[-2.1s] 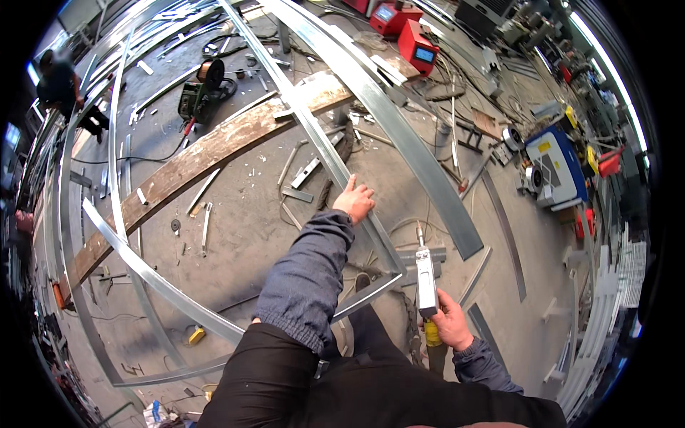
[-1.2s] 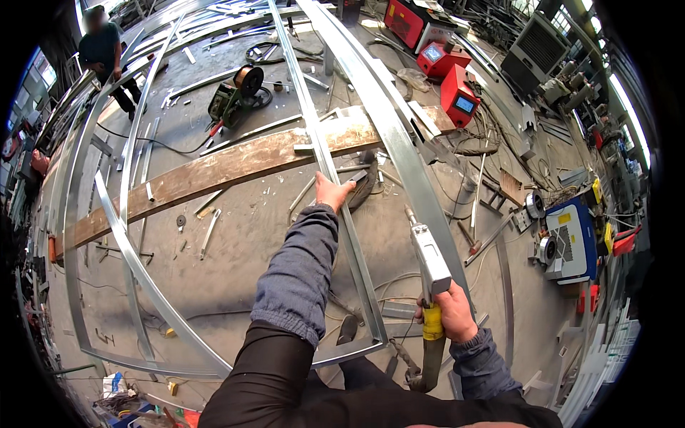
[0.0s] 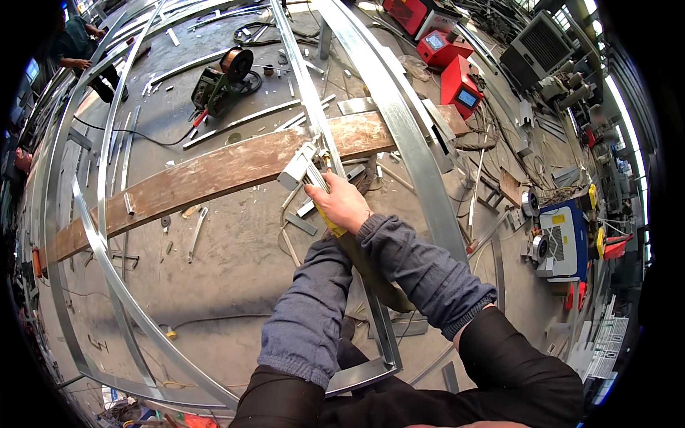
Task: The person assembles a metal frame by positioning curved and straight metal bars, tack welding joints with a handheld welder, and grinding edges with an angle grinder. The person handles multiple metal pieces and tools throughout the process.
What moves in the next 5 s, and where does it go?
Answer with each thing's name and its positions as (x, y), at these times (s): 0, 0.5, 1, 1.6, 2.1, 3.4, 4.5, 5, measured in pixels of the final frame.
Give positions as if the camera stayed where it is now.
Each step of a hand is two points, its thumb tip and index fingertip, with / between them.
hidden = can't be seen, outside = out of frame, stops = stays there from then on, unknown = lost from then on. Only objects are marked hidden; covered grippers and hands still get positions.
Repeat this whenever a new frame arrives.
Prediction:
handheld laser welding gun: (301, 169) (295, 166) (294, 167) (297, 165) (300, 163) (398, 341) (335, 301) hidden
left hand: (355, 196)/(321, 179) (353, 194)/(319, 178) (351, 194)/(317, 180) (350, 193)/(316, 181) (350, 192)/(316, 181) (330, 216)/(308, 205) outside outside/(188, 423)
right hand: (308, 187)/(321, 181) (304, 185)/(315, 180) (304, 186)/(316, 181) (307, 185)/(315, 179) (310, 185)/(316, 181) (412, 367)/(406, 340) (358, 324)/(357, 313) (359, 341)/(364, 333)

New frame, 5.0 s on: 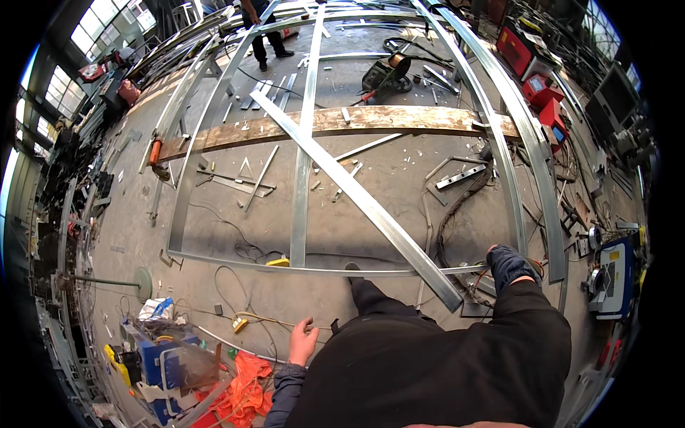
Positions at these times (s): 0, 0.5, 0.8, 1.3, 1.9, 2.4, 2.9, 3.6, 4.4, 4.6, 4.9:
small metal tube offcut: (346, 114) (346, 114) (343, 116) (288, 126) (209, 141) (203, 142) stops
long galvanized metal bar: (307, 112) (307, 112) (307, 112) (307, 112) (307, 112) (307, 112) (307, 112) (310, 107) (251, 103) (227, 114) (205, 121)
medium-length galvanized metal bar: (351, 187) (351, 187) (351, 187) (351, 187) (351, 187) (351, 187) (351, 187) (334, 166) (356, 165) (352, 172) (352, 170)
left hand: (315, 329)/(310, 320) (300, 270)/(285, 252) (308, 268)/(290, 252) (204, 242)/(192, 229) (185, 214)/(181, 213) (184, 215)/(181, 213) (185, 215)/(177, 206) (317, 244)/(311, 242) (234, 236)/(230, 234) (210, 239)/(203, 235) (189, 236)/(181, 233)
right hand: (488, 258)/(490, 255) (399, 179)/(396, 172) (344, 132)/(343, 123) (299, 134)/(298, 129) (219, 140)/(220, 137) (216, 142)/(214, 137) (319, 182)/(332, 158) (353, 215)/(361, 201) (342, 263)/(353, 252) (326, 262)/(336, 257) (321, 264)/(333, 253)

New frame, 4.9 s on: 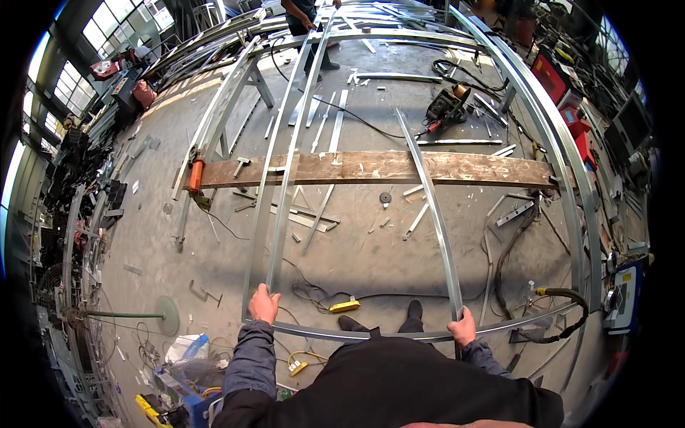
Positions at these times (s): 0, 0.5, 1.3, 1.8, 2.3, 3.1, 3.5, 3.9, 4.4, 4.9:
long galvanized metal bar: (293, 144) (282, 143) (279, 149) (278, 148) (273, 158) (272, 167) (277, 151) (277, 136) stops
medium-length galvanized metal bar: (436, 209) (432, 216) (433, 213) (432, 212) (436, 219) (440, 225) (430, 211) (436, 223) (448, 247) (464, 253)
left hand: (279, 295)/(267, 291) (268, 282)/(258, 279) (261, 286)/(256, 263) (262, 286)/(258, 263) (262, 288)/(254, 278) (262, 289)/(257, 284) (264, 289)/(259, 281) (278, 290)/(263, 269) (357, 333)/(357, 316) (388, 334)/(378, 324)
right hand: (451, 323)/(458, 311) (441, 321)/(461, 306) (447, 320)/(467, 304) (446, 321)/(467, 304) (449, 319)/(469, 304) (452, 319)/(471, 303) (446, 316)/(470, 299) (444, 317)/(464, 301) (439, 325)/(458, 301) (530, 282)/(537, 275)

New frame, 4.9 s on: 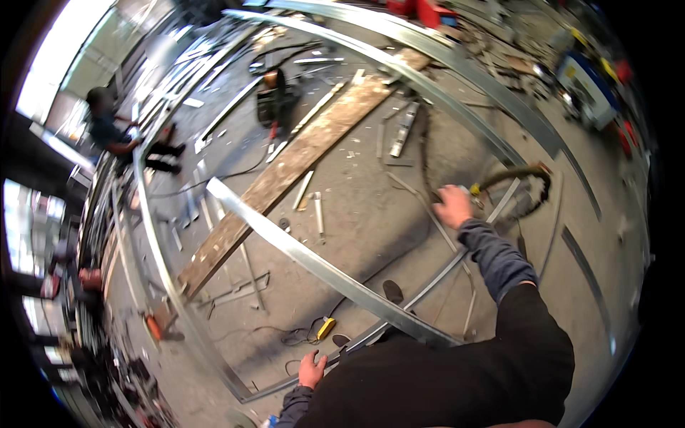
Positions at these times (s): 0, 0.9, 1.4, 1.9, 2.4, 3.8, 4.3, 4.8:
handheld laser welding gun: (467, 193) (437, 195) (534, 187) (542, 235) (469, 344) (299, 317) stops
long galvanized metal bar: (161, 267) (161, 267) (161, 267) (161, 267) (161, 267) (178, 283) (172, 279) (173, 279)
left hand: (325, 357)/(316, 352) (323, 332)/(316, 327) (353, 331)/(353, 324) (324, 349)/(325, 339) (305, 385)/(307, 378) (246, 378)/(246, 362) (242, 381)/(241, 367) (239, 385)/(240, 372)
right hand: (438, 211)/(443, 196) (499, 206)/(498, 194) (553, 306)/(554, 280) (535, 304)/(538, 289) (461, 392)/(463, 380) (325, 340)/(328, 323) (319, 346)/(320, 329) (320, 344)/(323, 328)

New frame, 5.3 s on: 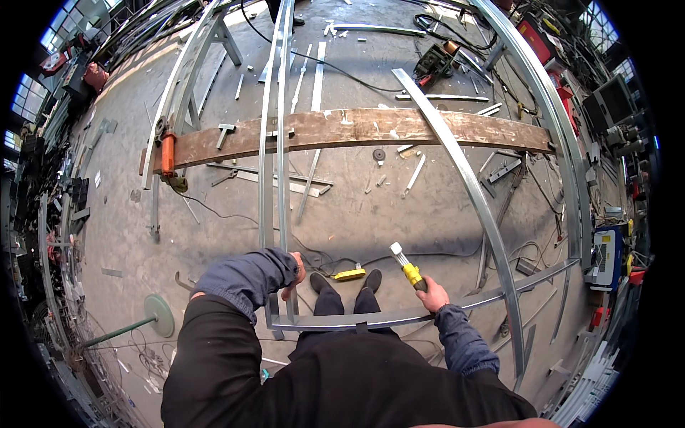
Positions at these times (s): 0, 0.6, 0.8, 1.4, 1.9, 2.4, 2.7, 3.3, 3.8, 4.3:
handheld laser welding gun: (399, 254) (399, 255) (397, 254) (397, 256) (396, 256) (394, 256) (394, 256) (395, 256) (417, 263) (406, 312)
long galvanized metal bar: (283, 112) (288, 113) (283, 114) (272, 117) (271, 121) (268, 156) (266, 156) (264, 151) stops
left hand: (281, 300)/(286, 280) (294, 276)/(301, 272) (299, 280)/(300, 278) (291, 294)/(281, 282) (277, 270)/(255, 244) (276, 268)/(261, 254) (278, 258)/(267, 256) (274, 252)/(258, 240) (275, 254)/(265, 248) (273, 254)/(265, 256)
right hand: (418, 292)/(424, 278) (417, 293)/(423, 279) (418, 293)/(423, 279) (418, 294)/(424, 280) (418, 293)/(423, 278) (418, 292)/(423, 277) (418, 292)/(422, 277) (418, 292)/(422, 278) (435, 331)/(431, 309) (409, 336)/(396, 321)

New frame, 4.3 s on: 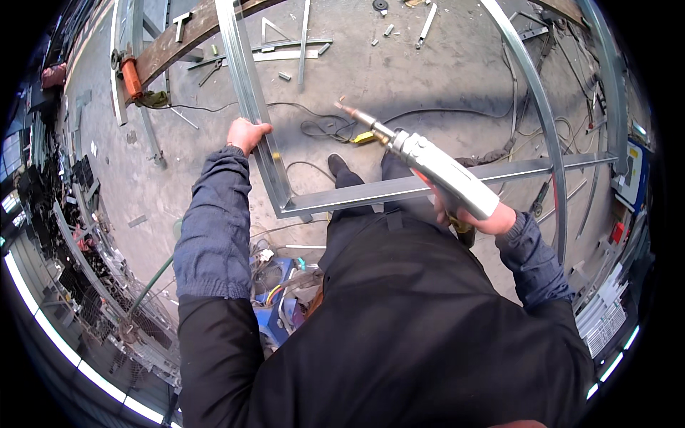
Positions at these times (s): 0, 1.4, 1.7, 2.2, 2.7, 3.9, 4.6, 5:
handheld laser welding gun: (447, 177) (319, 208) (319, 208) (317, 209) (316, 208) (311, 214) (338, 211) (411, 120)
long galvanized metal bar: (230, 21) (226, 2) (227, 2) outside outside (225, 0) outside outside
left hand: (268, 127)/(260, 132) (271, 123)/(262, 127) (270, 123)/(262, 127) (271, 124)/(263, 127) (270, 123)/(262, 125) (270, 122)/(263, 129) (272, 124)/(265, 128) (258, 76)/(244, 75)
right hand: (453, 212)/(434, 189) (338, 226)/(328, 212) (337, 225)/(328, 211) (335, 226)/(326, 211) (333, 223)/(325, 210) (330, 228)/(324, 212) (358, 226)/(347, 208) (426, 157)/(400, 150)

